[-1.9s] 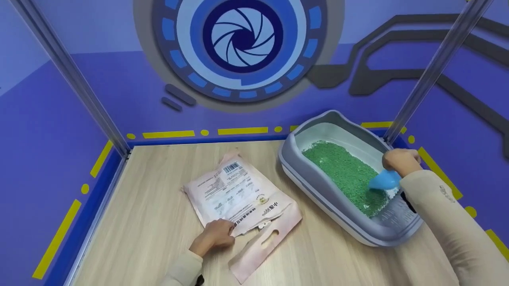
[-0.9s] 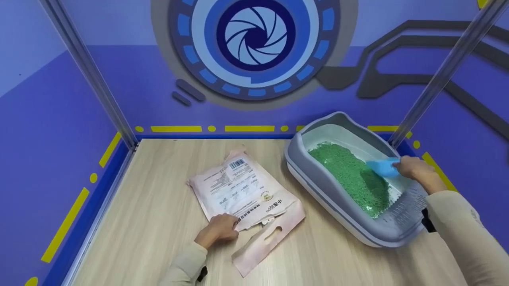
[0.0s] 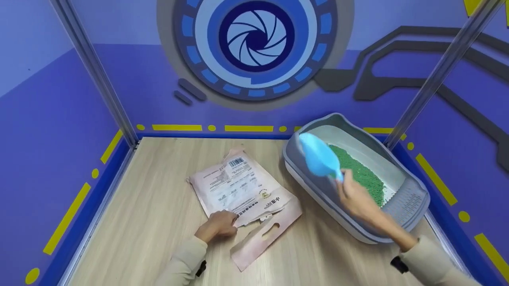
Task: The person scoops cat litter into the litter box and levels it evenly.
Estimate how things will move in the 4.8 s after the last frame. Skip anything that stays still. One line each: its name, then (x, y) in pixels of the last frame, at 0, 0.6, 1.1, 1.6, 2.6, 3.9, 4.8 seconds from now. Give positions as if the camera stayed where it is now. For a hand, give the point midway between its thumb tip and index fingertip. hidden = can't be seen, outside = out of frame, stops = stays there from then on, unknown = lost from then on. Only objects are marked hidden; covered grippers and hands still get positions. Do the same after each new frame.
blue plastic scoop: (327, 161) (306, 209) (315, 211) (316, 212) (317, 206) stops
pink cat litter bag: (241, 198) (241, 198) (241, 198) (238, 197) (237, 199) (233, 192) (231, 188)
left hand: (234, 228) (234, 229) (233, 228) (228, 229) (222, 231) (231, 223) (228, 223)
right hand: (339, 180) (320, 225) (327, 227) (332, 228) (288, 220) (279, 202) (272, 197)

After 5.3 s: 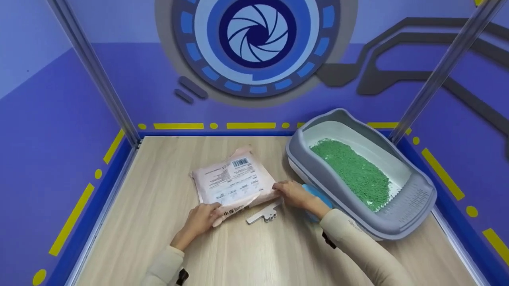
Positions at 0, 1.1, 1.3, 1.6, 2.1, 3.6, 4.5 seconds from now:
right hand: (278, 195) (265, 189) (266, 195) (261, 199) (270, 194) (268, 194) (273, 201)

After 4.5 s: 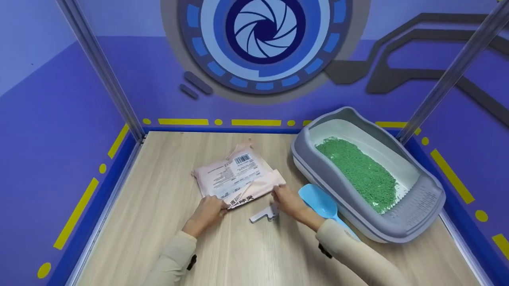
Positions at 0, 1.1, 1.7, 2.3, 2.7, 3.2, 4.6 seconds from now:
white sealing clip: (266, 213) (269, 217) (265, 215) (264, 203) (262, 198) (260, 197) (257, 202)
right hand: (277, 200) (277, 217) (271, 215) (268, 207) (266, 203) (263, 199) (259, 202)

